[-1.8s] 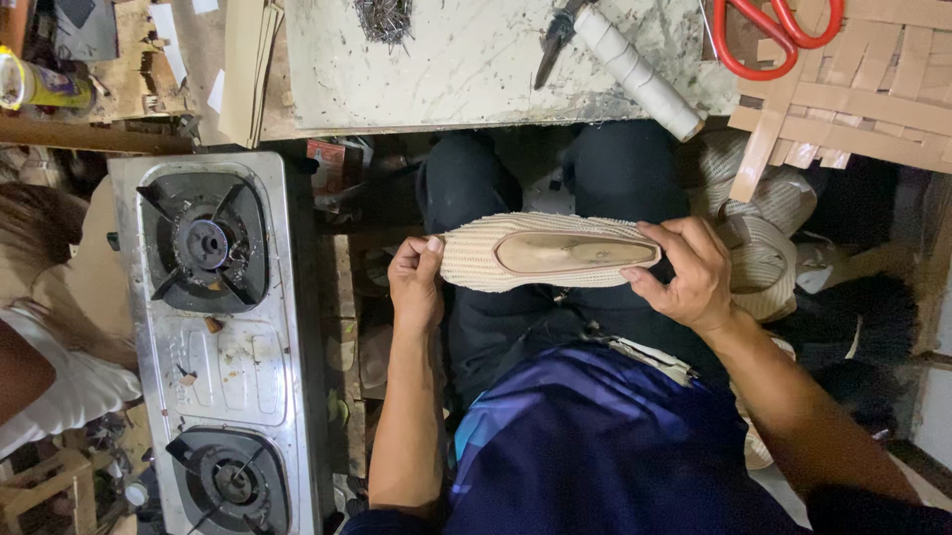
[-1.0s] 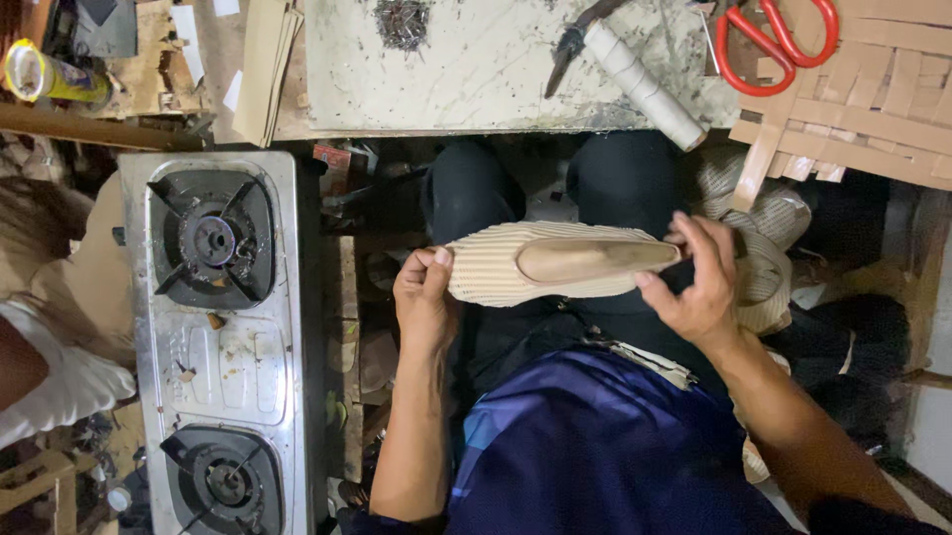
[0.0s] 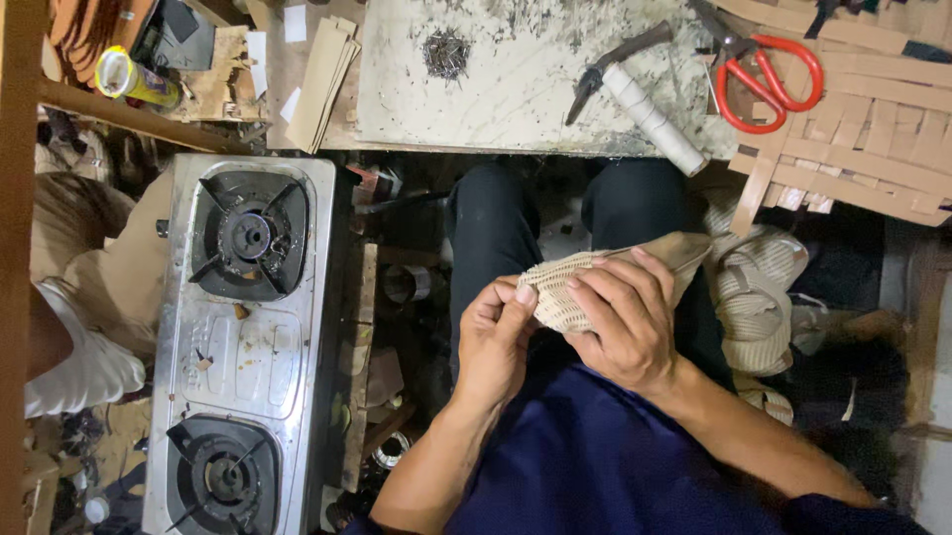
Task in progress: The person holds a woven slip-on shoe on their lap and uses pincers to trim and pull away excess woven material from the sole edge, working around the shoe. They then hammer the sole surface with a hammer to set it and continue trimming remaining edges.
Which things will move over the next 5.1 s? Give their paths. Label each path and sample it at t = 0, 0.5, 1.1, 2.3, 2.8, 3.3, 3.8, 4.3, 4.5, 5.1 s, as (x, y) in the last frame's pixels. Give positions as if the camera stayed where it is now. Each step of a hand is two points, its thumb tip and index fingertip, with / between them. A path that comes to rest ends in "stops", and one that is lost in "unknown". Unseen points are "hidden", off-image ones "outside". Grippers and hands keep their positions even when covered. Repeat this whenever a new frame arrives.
beige woven slip-on shoe on a last: (610, 276) (581, 306) (560, 293) (547, 282) (560, 287) (583, 325) (584, 335) (591, 332) (581, 333) (581, 332)
metal pincers with white-wrapped handles: (648, 375) (648, 375) (648, 375) (625, 361) (669, 316) (628, 328) (620, 335) (632, 336) (621, 338) (607, 324)
left hand: (525, 290)/(532, 301) (562, 284)/(557, 230) (545, 255)/(553, 240) (518, 230)/(525, 214) (543, 245)/(547, 221) (573, 301)/(579, 261) (581, 320)/(585, 263) (584, 320)/(603, 269) (594, 281)/(602, 275) (564, 315)/(587, 257)
right hand: (569, 308)/(573, 277) (586, 274)/(580, 243) (603, 291)/(605, 278) (624, 381)/(624, 340) (660, 380)/(631, 287) (634, 331)/(619, 332) (616, 326)/(627, 323) (638, 341)/(656, 350) (632, 344)/(650, 352) (608, 319)/(630, 323)

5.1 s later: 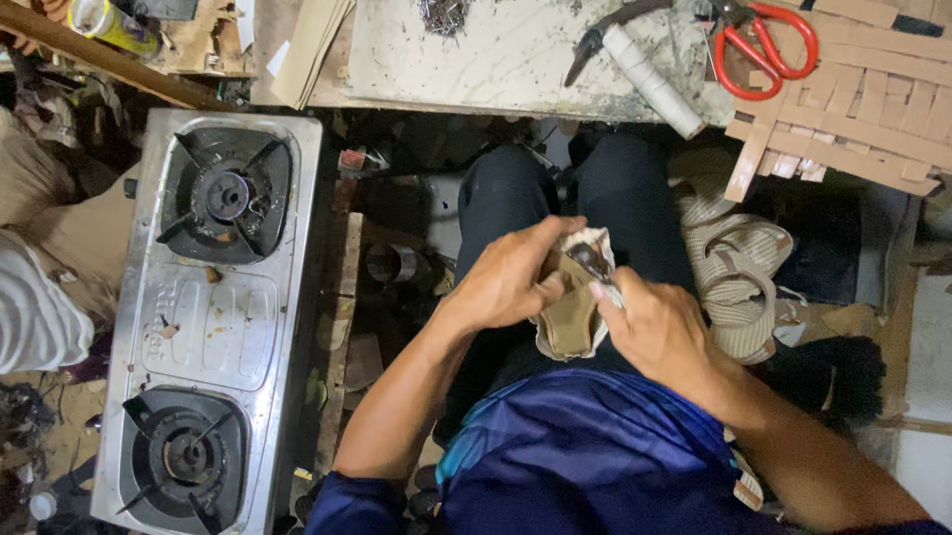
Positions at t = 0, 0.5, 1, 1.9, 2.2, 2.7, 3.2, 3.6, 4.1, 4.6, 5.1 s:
beige woven slip-on shoe on a last: (573, 297) (565, 297) (538, 255) (511, 274) (537, 340) (551, 331) (559, 368) (574, 378) (559, 225) (562, 238) (559, 243)
metal pincers with white-wrapped handles: (602, 278) (600, 301) (642, 377) (642, 377) (642, 377) (642, 377) (642, 377) (642, 377) (617, 383) (679, 290) (639, 246)
left hand: (556, 279)/(581, 220) (548, 282)/(564, 224) (475, 246)/(448, 189) (462, 280)/(467, 247) (490, 328)/(510, 270) (501, 303)/(504, 298) (512, 327)/(540, 304) (575, 363)/(622, 349) (597, 260)/(587, 210) (596, 268)/(588, 228) (594, 258)/(588, 230)
right hand: (598, 290)/(620, 296) (612, 325)/(619, 319) (674, 298)/(641, 297) (566, 342)/(588, 301) (599, 341)/(592, 297) (612, 315)/(608, 305) (621, 345)/(609, 342) (625, 331)/(591, 315) (630, 410)/(634, 357) (663, 323)/(671, 282) (638, 255)/(635, 259)

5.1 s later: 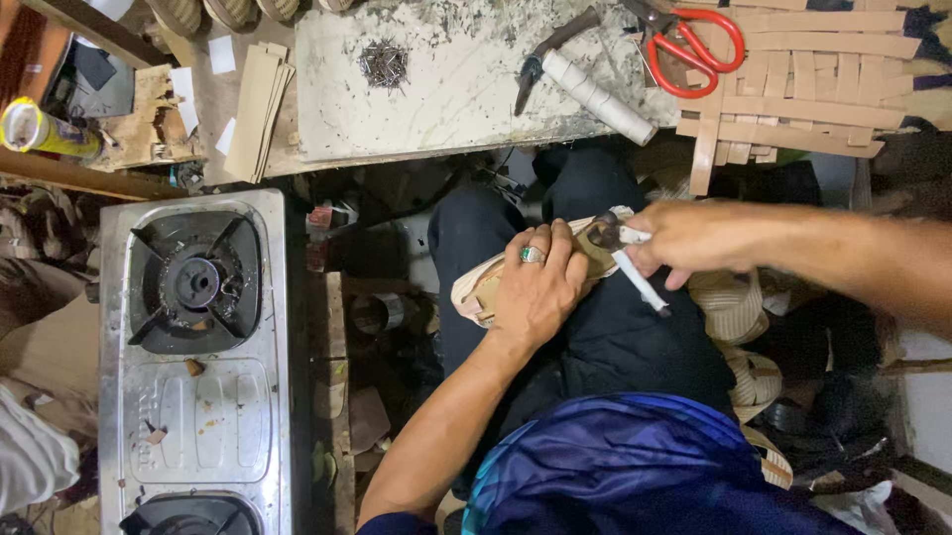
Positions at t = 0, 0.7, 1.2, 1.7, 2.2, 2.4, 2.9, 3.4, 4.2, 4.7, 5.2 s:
beige woven slip-on shoe on a last: (544, 265) (547, 255) (553, 265) (550, 269) (547, 264) (539, 284) (550, 224) (556, 226) (564, 228) stops
metal pincers with white-wrapped handles: (623, 253) (610, 237) (649, 247) (703, 244) (632, 269) (669, 274) (644, 291) (552, 327) (546, 326) (574, 324) (567, 299)
left hand: (582, 273)/(570, 247) (580, 263)/(574, 237) (584, 283)/(582, 263) (584, 286)/(576, 265) (589, 282)/(579, 261) (620, 288)/(608, 234) (502, 254)/(468, 226) (514, 310)/(500, 281) (521, 311)/(513, 285) (532, 294)/(525, 253) (528, 304)/(527, 261)
right hand: (623, 261)/(621, 265) (617, 259)/(626, 251) (651, 279)/(661, 276) (654, 266)/(647, 257) (618, 287)/(623, 290) (653, 289)/(643, 300) (630, 306)/(612, 308) (561, 339)/(546, 322) (569, 330)/(553, 297) (579, 335)/(571, 313) (587, 321)/(570, 281)

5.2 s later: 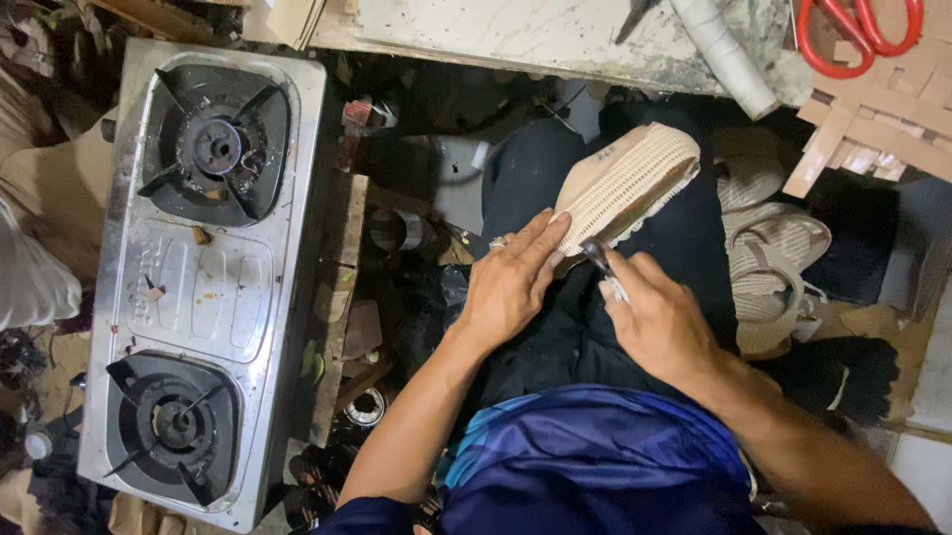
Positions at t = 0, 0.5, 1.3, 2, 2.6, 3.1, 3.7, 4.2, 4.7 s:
beige woven slip-on shoe on a last: (623, 189) (627, 184) (624, 193) (622, 191) (663, 303) (583, 237) (596, 280) (628, 280) (636, 281)
metal pincers with white-wrapped handles: (607, 272) (599, 280) (658, 298) (640, 315) (743, 240) (634, 344) (665, 303) (692, 269) (683, 255)
left hand: (553, 262)/(567, 216) (572, 248)/(576, 207) (548, 262)/(564, 196) (548, 257)/(567, 188) (558, 304)/(581, 261) (534, 224)/(555, 199) (564, 253)/(576, 180) (655, 263)/(639, 178) (664, 263)/(658, 185)
right hand: (609, 296)/(605, 250) (613, 305)/(614, 274) (617, 290)/(622, 275) (598, 287)/(608, 274) (778, 256)/(739, 251) (632, 331)/(639, 307) (654, 305)/(628, 299) (694, 295)/(680, 274) (727, 301)/(697, 241)

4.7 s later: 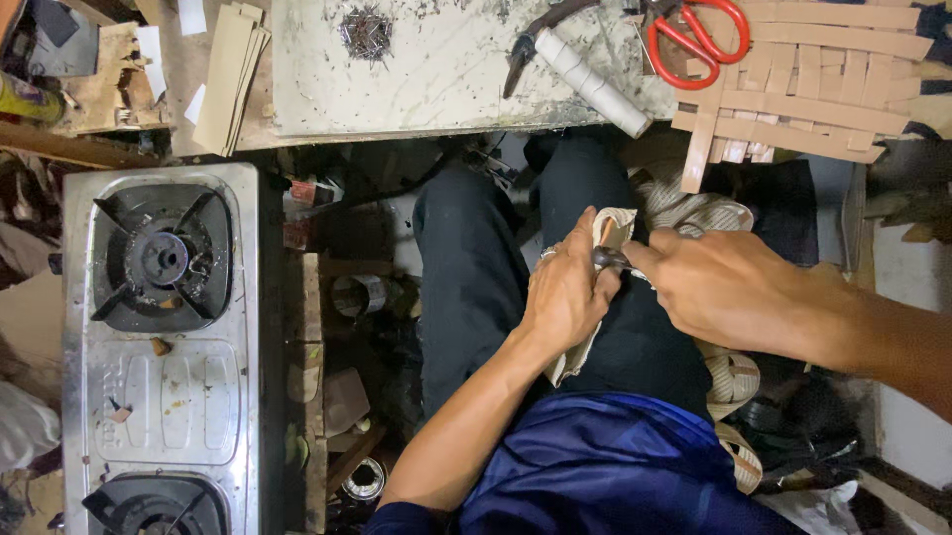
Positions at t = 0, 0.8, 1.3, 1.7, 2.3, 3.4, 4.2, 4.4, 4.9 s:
metal pincers with white-wrapped handles: (622, 263) (648, 278) (657, 256) (651, 258) (649, 280) (659, 276) (650, 273) (635, 277) (648, 284)
left hand: (609, 274)/(584, 205) (601, 261)/(600, 208) (623, 275)/(605, 214) (618, 268)/(601, 210) (611, 247)/(616, 207) (618, 253)/(613, 213) (613, 246)/(608, 217) (609, 240)/(611, 213) (608, 260)/(606, 224)
right hand: (670, 296)/(631, 247) (644, 295)/(636, 261) (688, 282)/(649, 242) (669, 288)/(641, 233) (647, 295)/(644, 255) (654, 299)/(654, 276) (646, 302)/(641, 250) (639, 301)/(646, 248) (652, 321)/(637, 277)

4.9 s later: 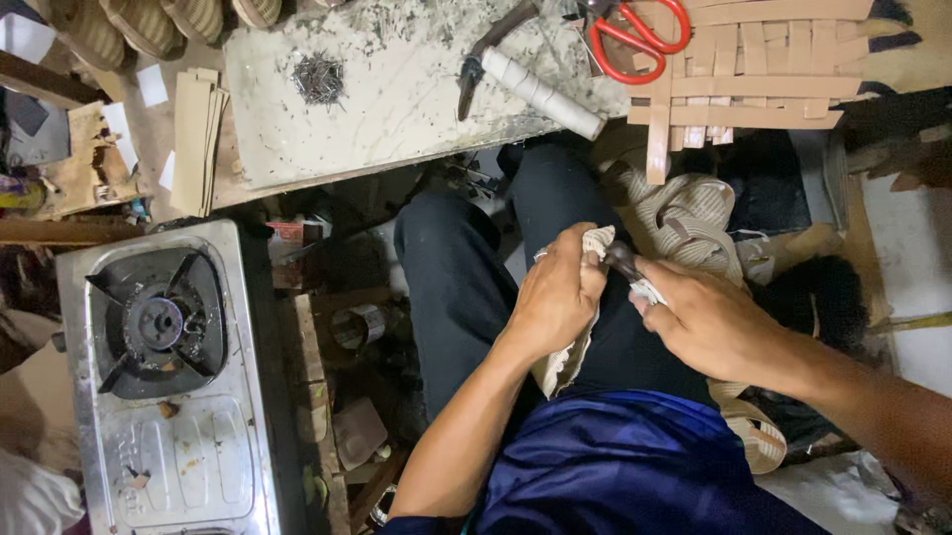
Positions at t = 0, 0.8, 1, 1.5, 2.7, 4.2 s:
beige woven slip-on shoe on a last: (576, 312) (550, 326) (551, 329) (545, 323) (580, 329) (509, 288)
metal pincers with white-wrapped handles: (637, 278) (591, 319) (582, 304) (699, 382) (656, 315) (556, 272)
left hand: (591, 260)/(585, 224) (531, 303)/(545, 254) (530, 309)/(546, 251) (500, 253)/(554, 249) (567, 294)/(591, 266) (472, 292)/(495, 230)
right hand: (646, 314)/(624, 272) (592, 340)/(582, 299) (589, 332)/(602, 322) (617, 379)/(605, 337) (680, 342)/(648, 318) (583, 290)/(557, 246)

